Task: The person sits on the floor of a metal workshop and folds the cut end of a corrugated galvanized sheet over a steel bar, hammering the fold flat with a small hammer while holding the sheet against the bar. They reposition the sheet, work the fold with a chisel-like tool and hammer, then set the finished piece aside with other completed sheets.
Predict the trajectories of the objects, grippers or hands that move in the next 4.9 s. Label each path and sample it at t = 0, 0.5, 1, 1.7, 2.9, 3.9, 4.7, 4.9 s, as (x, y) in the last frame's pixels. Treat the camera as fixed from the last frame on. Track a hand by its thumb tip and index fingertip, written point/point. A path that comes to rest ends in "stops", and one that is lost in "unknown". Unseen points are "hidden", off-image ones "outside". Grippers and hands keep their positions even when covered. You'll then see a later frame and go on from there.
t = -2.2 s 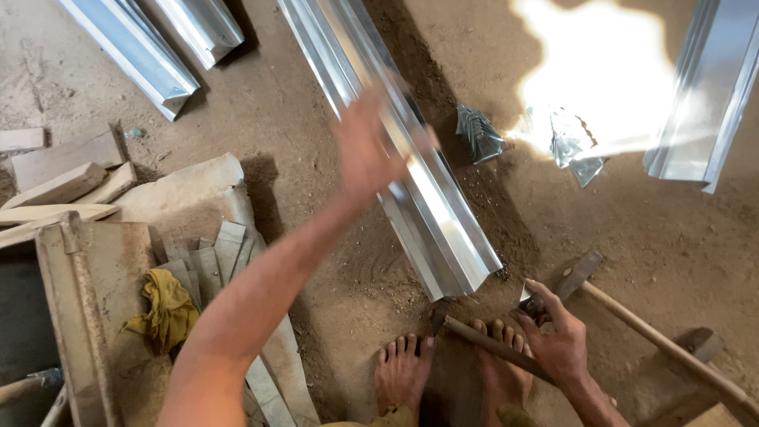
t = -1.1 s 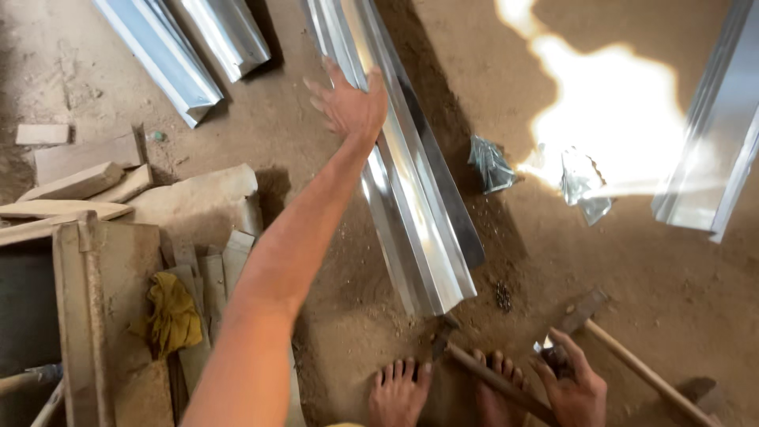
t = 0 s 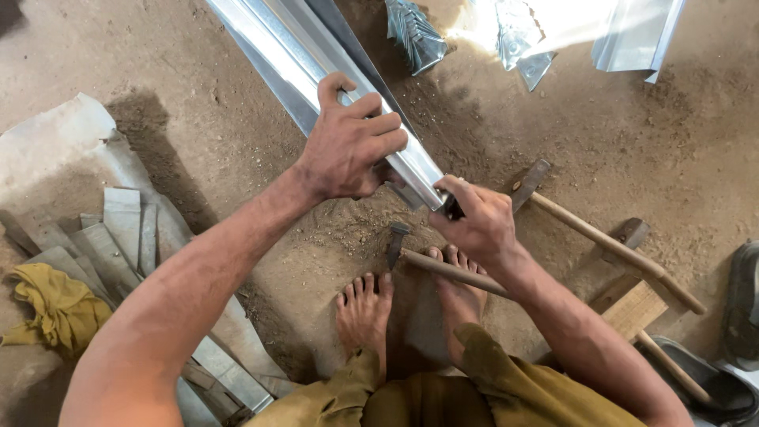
folded galvanized sheet channel: (326, 89) (308, 96) (316, 98) (327, 101) (331, 143) (305, 155) (329, 133) (333, 133)
small dark-headed hammer: (451, 272) (451, 272) (475, 272) (460, 161) (442, 271) stops
long-handled cross-peen hammer: (599, 237) (599, 237) (599, 237) (599, 237) (599, 237) (599, 237) (509, 241) (451, 253)
small triangular metal corner piece: (444, 202) hidden hidden hidden (383, 204) (347, 215) (377, 191) (377, 190)
left hand: (403, 168)/(393, 151) (418, 237)/(385, 173) (391, 171)/(362, 147) (381, 161)/(360, 146) (401, 208)/(368, 161) (366, 223)/(333, 178) (390, 195)/(362, 155) (392, 194)/(366, 152)
right hand: (434, 208)/(442, 180) (386, 262)/(443, 156) (449, 275)/(464, 259) (438, 148)/(477, 154) (457, 184)/(454, 175) (377, 192)/(375, 180) (532, 275)/(539, 269) (479, 249)/(485, 246)

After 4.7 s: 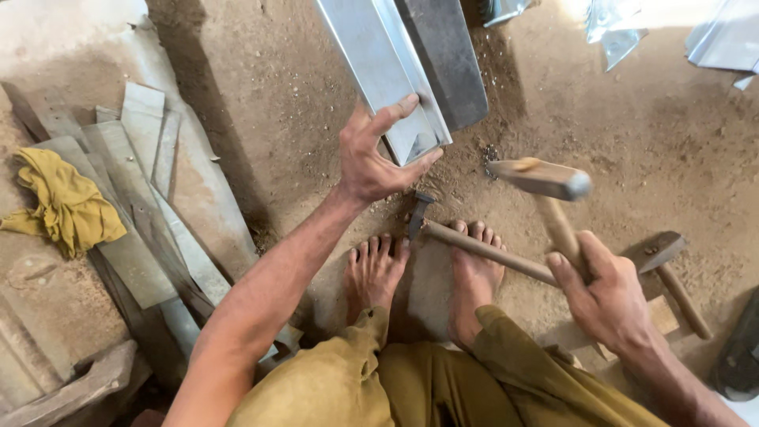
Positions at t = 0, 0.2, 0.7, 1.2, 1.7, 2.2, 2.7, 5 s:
folded galvanized sheet channel: (382, 71) (385, 73) (384, 64) (389, 69) (390, 68) (387, 63) (395, 73) (435, 66)
long-handled cross-peen hammer: (560, 225) (524, 220) (516, 204) (516, 208) (553, 232) (510, 182) (515, 200) (593, 247)
left hand: (433, 155)/(414, 103) (434, 154)/(419, 101) (436, 153)/(419, 99) (439, 153)/(422, 98) (439, 151)/(422, 97) (442, 149)/(425, 94) (441, 150)/(424, 96) (404, 77)/(392, 19)
right hand: (560, 267)/(567, 263) (524, 228)/(528, 227) (514, 222)/(533, 223) (524, 226)/(522, 209) (543, 238)/(525, 212) (520, 225)/(530, 230) (520, 225)/(527, 227) (471, 145)/(476, 138)

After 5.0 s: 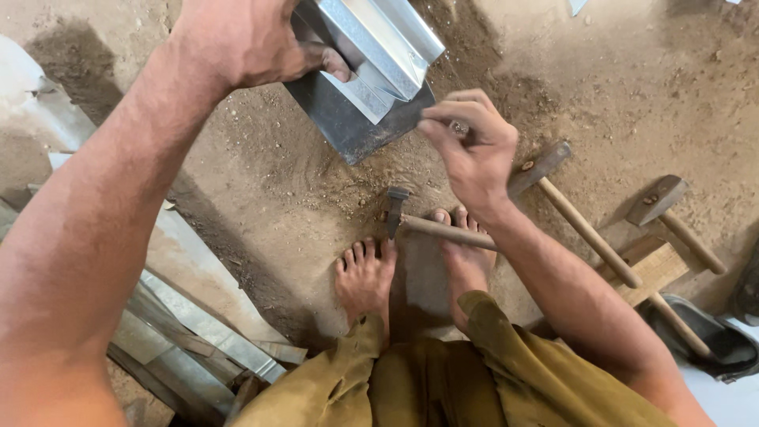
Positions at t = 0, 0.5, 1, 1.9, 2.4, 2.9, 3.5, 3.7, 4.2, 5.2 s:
folded galvanized sheet channel: (374, 47) (385, 25) (408, 89) (457, 70) (398, 57) (385, 30) (396, 35) (391, 24) (388, 18) outside
small dark-headed hammer: (453, 234) (453, 234) (453, 234) (453, 234) (453, 234) (453, 234) (453, 234) (453, 234) (453, 234) (483, 223)
long-handled cross-peen hammer: (575, 219) (575, 219) (575, 219) (576, 219) (556, 223) (513, 183) (566, 235) (581, 260) (663, 234) (626, 197)
small triangular metal corner piece: hidden hidden hidden (459, 94) (430, 109) (430, 108) (430, 107) (428, 106) (429, 104) hidden
left hand: (341, 69)/(313, 4) (351, 35)/outside (475, 32)/outside (454, 120)/(459, 17) (413, 133)/(426, 40) (422, 131)/(430, 42) (417, 131)/(425, 43) (419, 133)/(431, 44) (422, 131)/(427, 41) (348, 70)/(343, 7)
right hand: (429, 129)/(432, 121) (389, 58)/outside (416, 113)/(408, 101) (557, 215)/(579, 203) (550, 252)/(553, 246) (522, 222)/(536, 234) (516, 222)/(525, 213) (622, 288)/(631, 267) (617, 284)/(609, 263) (455, 229)/(469, 202)

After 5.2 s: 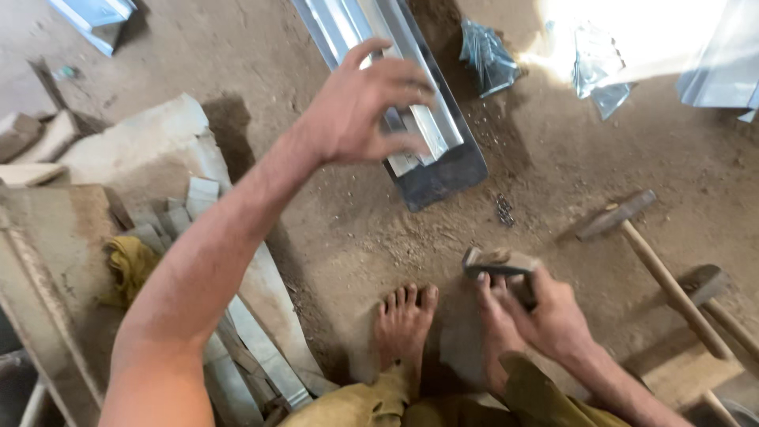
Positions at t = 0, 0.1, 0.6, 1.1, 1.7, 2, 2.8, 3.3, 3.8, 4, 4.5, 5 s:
folded galvanized sheet channel: (374, 71) (381, 83) (381, 93) (390, 94) (150, 9) outside outside outside stops
folded galvanized sheet channel: (723, 59) (723, 59) (723, 59) (723, 59) (723, 59) (723, 59) (723, 59) (723, 59) (723, 59) (723, 59) outside outside
small dark-headed hammer: (522, 285) (536, 274) (514, 234) (486, 262) (474, 258) hidden hidden hidden (508, 299) (525, 305) (555, 311) (537, 319)
left hand: (423, 146)/(425, 105) (474, 96)/(446, 81) (502, 91)/(430, 88) (490, 70)/(447, 58) (179, 48)/(132, 27) outside outside outside (449, 286)/(456, 265) (462, 284)/(466, 269) (508, 254)/(515, 235) (480, 262)/(484, 246)
right hand: (495, 289)/(509, 267) (513, 263)/(524, 224) (516, 198)/(504, 179) (476, 259)/(473, 217) (469, 261)/(470, 228) (475, 209)/(469, 175) (299, 15)/outside outside (602, 83)/(630, 35) (667, 141)/(726, 34) (757, 99)/(748, 45) (724, 112)/(731, 83)

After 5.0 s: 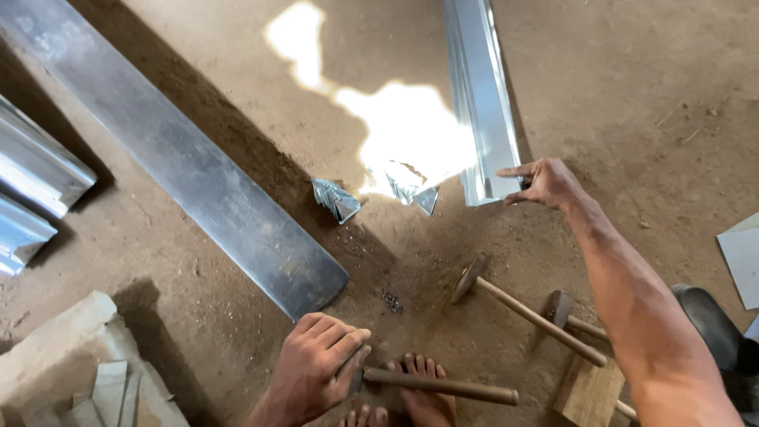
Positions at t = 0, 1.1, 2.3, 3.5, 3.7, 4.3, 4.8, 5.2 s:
folded galvanized sheet channel: (486, 101) (202, 219) (222, 225) (245, 247) (248, 249) (230, 248) (251, 255) (258, 268)
small dark-headed hammer: (427, 384) (405, 375) (405, 375) (405, 375) (405, 375) (405, 375) (428, 384) (437, 310)
small triangular metal corner piece: hidden (346, 217) (392, 306) (389, 309) (392, 307) hidden hidden hidden
left hand: (366, 351)/(364, 336) (311, 311)/(313, 265) (366, 318)/(373, 314) (334, 313)/(334, 270) (335, 314)/(335, 274) (359, 346)/(328, 293) (331, 323)/(313, 294) (324, 323)/(311, 295)
right hand: (501, 194)/(498, 177) (333, 216)/(337, 210) (394, 325)/(393, 293) (377, 312)/(374, 277) (381, 314)/(379, 283) (358, 351)/(376, 267) (407, 397)/(413, 368) (422, 314)/(449, 314)

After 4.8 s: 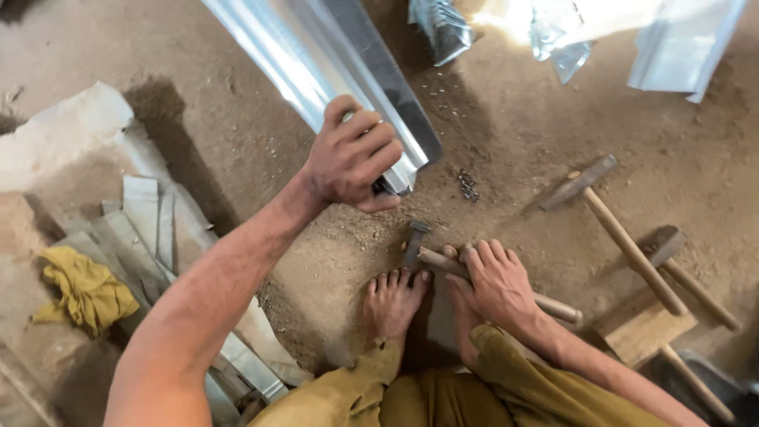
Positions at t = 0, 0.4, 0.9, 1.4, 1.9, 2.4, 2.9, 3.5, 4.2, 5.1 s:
folded galvanized sheet channel: (320, 77) (331, 102) (332, 98) (326, 90) (318, 98) (347, 136) (346, 141) (354, 144) (316, 169) (348, 135)
small dark-headed hammer: (480, 276) (535, 211) (500, 168) (496, 175) (511, 220) (471, 281) stops
long-handled cross-peen hammer: (623, 237) (623, 237) (623, 237) (623, 237) (623, 237) (623, 237) (623, 237) (623, 237) (623, 237) (546, 248)
small triangular metal corner piece: hidden hidden hidden hidden hidden hidden (402, 205) (404, 202) (362, 220) (397, 185)
left hand: (405, 198)/(382, 151) (398, 197)/(381, 152) (404, 178)/(383, 153) (397, 171)/(383, 148) (409, 166)/(418, 130) (407, 212)/(395, 182) (421, 213)/(392, 163) (422, 206)/(396, 160) (384, 231)/(355, 181) (410, 193)/(387, 149)
right hand: (450, 279)/(464, 253) (504, 207)/(540, 216) (491, 177)/(509, 172) (482, 164)/(502, 169) (501, 217)/(508, 222) (398, 205)/(396, 189) (401, 222)/(404, 182) (495, 173)/(488, 165) (400, 181)/(400, 179) (563, 271)/(571, 267)

